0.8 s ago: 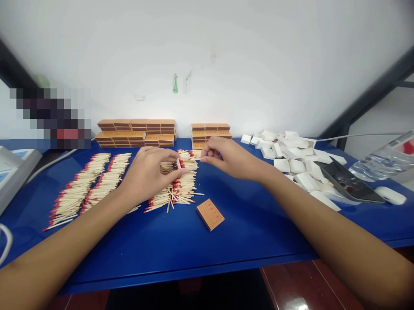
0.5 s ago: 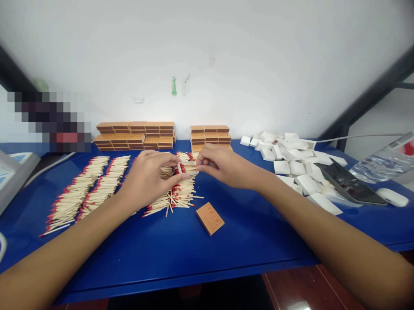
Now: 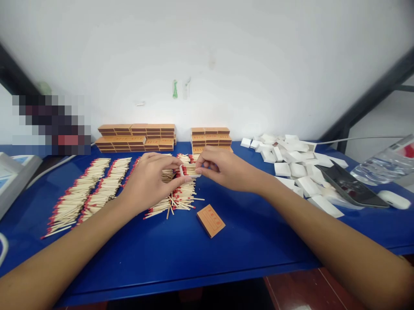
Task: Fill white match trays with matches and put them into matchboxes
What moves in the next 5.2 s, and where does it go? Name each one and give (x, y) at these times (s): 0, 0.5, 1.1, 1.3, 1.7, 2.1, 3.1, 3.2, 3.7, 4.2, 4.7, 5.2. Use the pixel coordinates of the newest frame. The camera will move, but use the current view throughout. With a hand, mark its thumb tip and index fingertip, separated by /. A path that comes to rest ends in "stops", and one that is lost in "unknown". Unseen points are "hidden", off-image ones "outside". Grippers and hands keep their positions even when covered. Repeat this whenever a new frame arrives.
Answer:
white match tray with matches: (189, 171) (191, 172) (185, 162) (185, 165) (185, 163) (187, 164) (186, 163) (185, 164) (183, 167) hidden hidden hidden
orange matchbox sleeve: (211, 220) (211, 220) (211, 220) (211, 220) (214, 189) (207, 162) (205, 161) (203, 161) (194, 166) (189, 180) (199, 155) (208, 146)
left hand: (192, 180)/(184, 166) (193, 181)/(187, 168) (187, 170)/(177, 161) (189, 172)/(178, 161) (189, 172)/(178, 162) (190, 173)/(180, 161) (187, 172)/(180, 160) (187, 172)/(180, 160) (190, 178)/(182, 163) (192, 203)/(185, 177) (184, 170)/(178, 159) (176, 164)/(178, 162)
right hand: (199, 170)/(201, 172) (196, 168)/(199, 169) (199, 222)/(211, 200) (202, 243)/(216, 213) (224, 200)/(222, 182) (211, 174)/(215, 163) (209, 172)/(210, 161) (208, 171)/(209, 159) (197, 179)/(196, 163) (194, 188)/(185, 174) (200, 163)/(200, 150) (210, 151)/(211, 144)

